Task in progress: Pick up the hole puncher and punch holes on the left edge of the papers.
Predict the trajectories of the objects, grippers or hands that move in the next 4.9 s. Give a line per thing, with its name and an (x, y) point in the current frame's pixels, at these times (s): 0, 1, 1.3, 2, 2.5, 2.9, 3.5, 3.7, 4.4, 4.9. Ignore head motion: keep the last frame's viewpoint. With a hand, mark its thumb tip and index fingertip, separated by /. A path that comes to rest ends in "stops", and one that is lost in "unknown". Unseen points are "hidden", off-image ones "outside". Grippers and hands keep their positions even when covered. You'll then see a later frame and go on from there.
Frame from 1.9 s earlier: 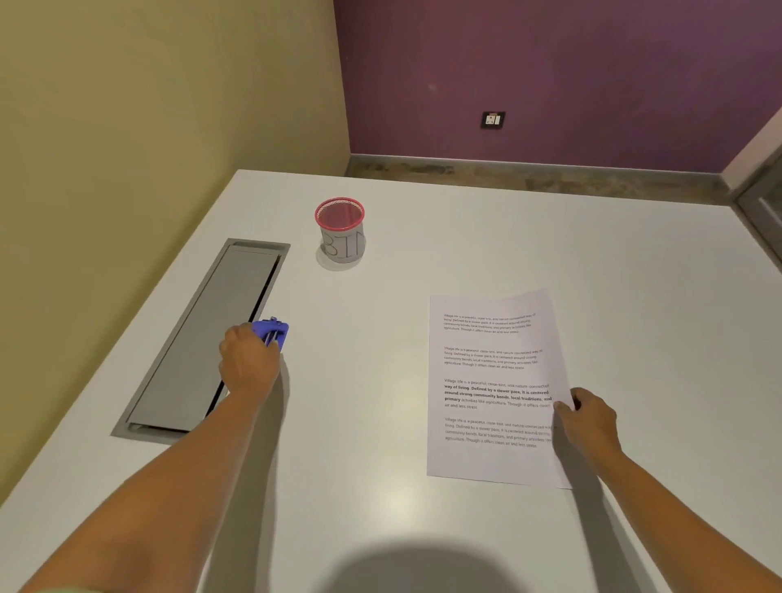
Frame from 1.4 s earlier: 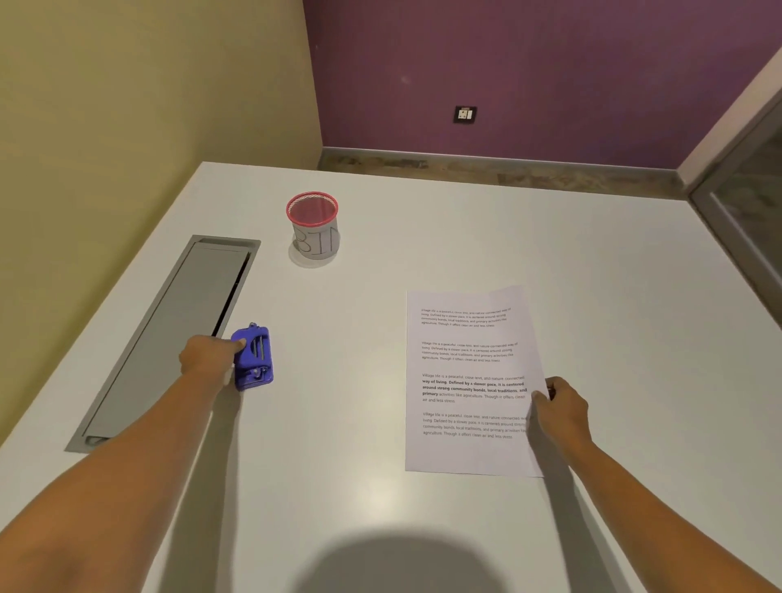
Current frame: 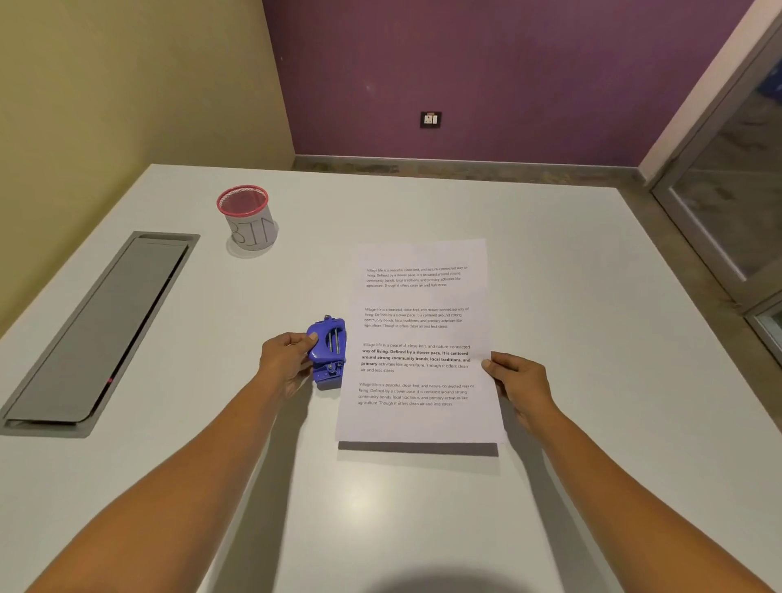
blue hole puncher: (328, 351) (334, 343) (337, 342) (339, 345) (341, 346) (339, 347) (340, 348) (343, 346) (346, 347) (350, 347)
printed white papers: (418, 341) (412, 337) (410, 338) (406, 352) (404, 358) (404, 361) (397, 361) stops
left hand: (317, 338)/(312, 343) (325, 330)/(321, 335) (329, 328)/(325, 333) (334, 333)/(328, 337) (335, 330)/(330, 338) (330, 326)/(317, 327) (323, 325)/(317, 319) (330, 311)/(318, 304) (346, 310)/(335, 302) (354, 315)/(335, 295)
right hand: (483, 367)/(485, 357) (478, 354)/(480, 345) (474, 354)/(476, 344) (466, 366)/(467, 358) (465, 371)/(467, 363) (467, 363)/(469, 367) (467, 354)/(467, 351) (444, 343)/(454, 323) (438, 341)/(465, 321) (405, 341)/(429, 316)

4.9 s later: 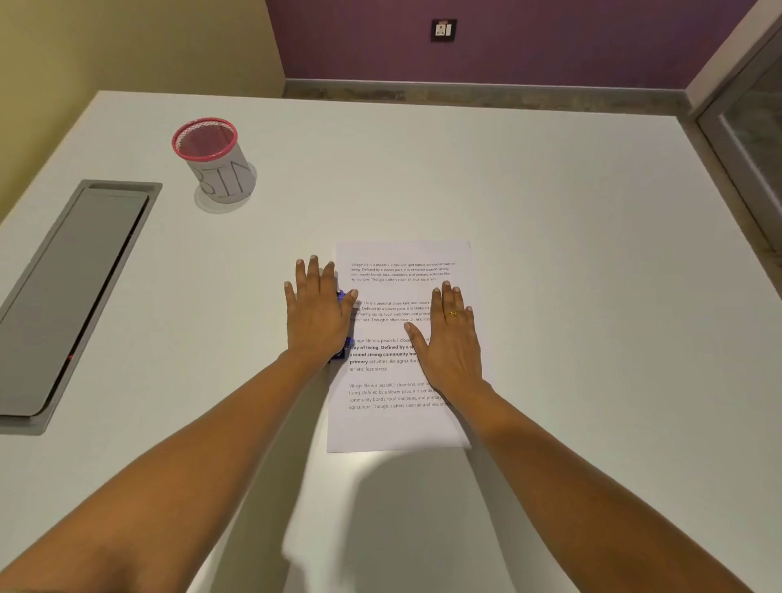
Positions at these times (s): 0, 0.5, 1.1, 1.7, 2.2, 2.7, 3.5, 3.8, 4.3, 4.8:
left hand: (348, 288)/(326, 262) (347, 280)/(326, 259) (341, 280)/(332, 261) (332, 278)/(319, 255) (332, 280)/(317, 253) (331, 279)/(316, 252) (333, 280)/(317, 251) (338, 277)/(324, 246) (326, 292)/(308, 282) (328, 317)/(316, 320)
right hand: (410, 320)/(440, 286) (410, 322)/(438, 289) (410, 322)/(438, 288) (410, 322)/(438, 288) (409, 322)/(437, 289) (409, 322)/(437, 288) (410, 322)/(437, 287) (409, 321)/(438, 288) (411, 323)/(438, 290) (449, 305)/(476, 282)

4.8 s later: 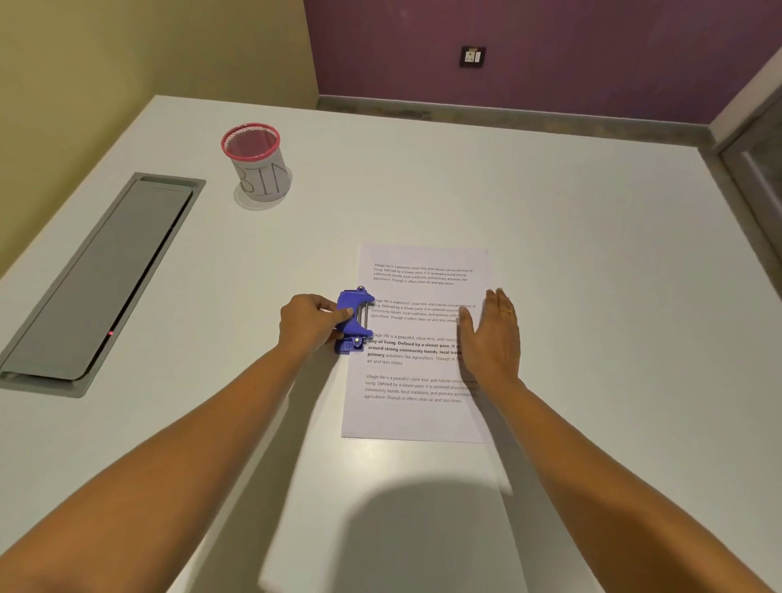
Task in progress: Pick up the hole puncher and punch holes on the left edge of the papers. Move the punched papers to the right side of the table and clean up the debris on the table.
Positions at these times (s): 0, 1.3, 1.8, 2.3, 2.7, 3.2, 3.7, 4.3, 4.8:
blue hole puncher: (354, 320) (348, 320) (306, 315) (311, 296) (291, 312) stops
printed white papers: (420, 339) (424, 338) (438, 341) (436, 324) (455, 297) (472, 293) (465, 288) (452, 289) (556, 245)
left hand: (350, 311)/(339, 313) (337, 325)/(331, 317) (291, 318)/(284, 311) (319, 304)/(311, 289) (362, 297)/(370, 289) (365, 318)/(371, 308) (357, 332)/(362, 328) (366, 319)/(372, 314) (469, 281)/(488, 276)
right hand: (465, 308)/(492, 289) (491, 328)/(496, 333) (506, 330)/(511, 340) (512, 314)/(501, 310) (559, 302)/(549, 302) (561, 342)/(551, 335) (537, 362)/(526, 356) (543, 361)/(539, 343) (632, 328)/(624, 309)

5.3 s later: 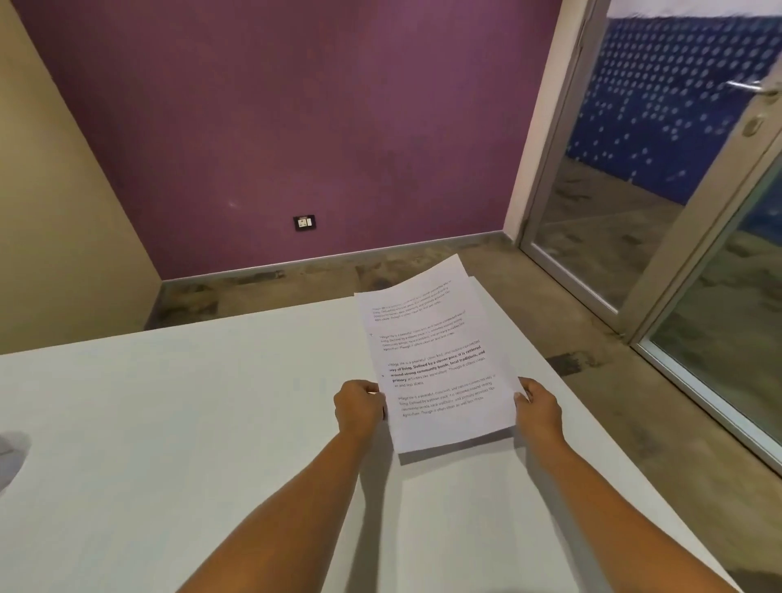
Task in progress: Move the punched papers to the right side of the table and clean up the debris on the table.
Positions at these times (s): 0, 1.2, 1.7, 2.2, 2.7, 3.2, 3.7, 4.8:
printed white papers: (437, 357) (453, 350) (454, 344) stops
left hand: (379, 404)/(391, 399) (406, 377)/(404, 376) (409, 399)/(409, 405) (382, 528)/(371, 519) outside outside outside outside
right hand: (520, 396)/(520, 382) (514, 364)/(529, 352) (523, 393)/(544, 380) (491, 506)/(509, 471) outside outside outside outside

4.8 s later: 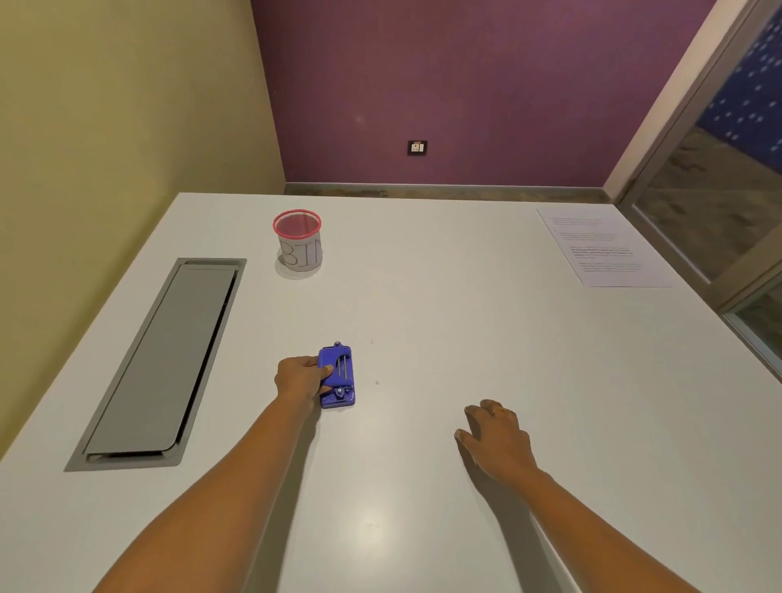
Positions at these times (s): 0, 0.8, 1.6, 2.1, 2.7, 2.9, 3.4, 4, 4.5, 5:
blue hole puncher: (336, 375) (335, 356) (254, 345) (250, 352) (241, 354) stops
tiny paper scraps: (376, 383) (376, 383) (376, 383) (376, 383) (376, 383) (376, 383) (376, 383) (376, 383) (368, 341) (375, 335)
left hand: (330, 372)/(323, 365) (330, 350)/(346, 360) (257, 335)/(234, 344) (247, 349)/(229, 348) (332, 363)/(313, 342) stops
right hand: (460, 426)/(468, 410) (343, 384)/(329, 366) (384, 377)/(379, 370) (398, 376)/(390, 374) (378, 384)/(379, 377) (374, 383)/(377, 379) (388, 362)/(381, 363) (371, 346)/(373, 339) (373, 346)/(371, 346) (383, 339)/(380, 336)

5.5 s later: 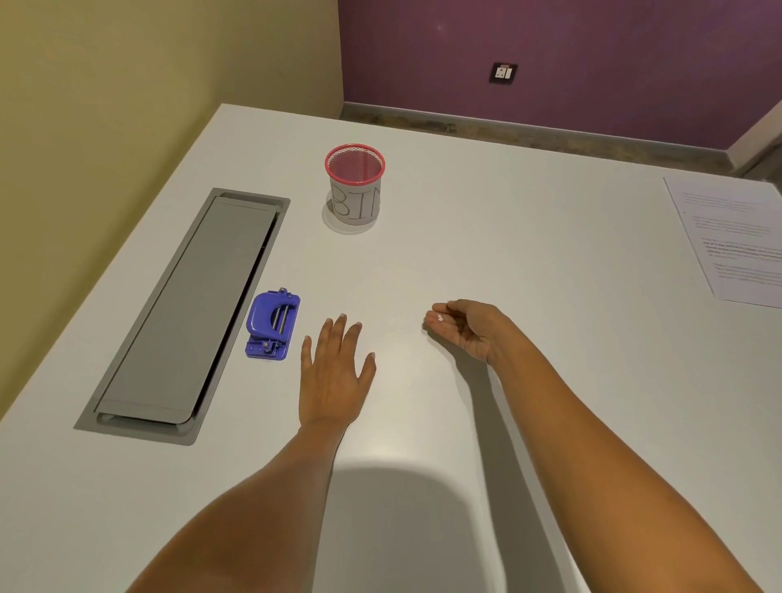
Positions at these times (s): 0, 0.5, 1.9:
left hand: (367, 353)/(352, 323) (358, 348)/(334, 322) (357, 348)/(334, 324)
right hand: (448, 308)/(436, 313) (382, 182)/(379, 178) (377, 199)/(363, 196)

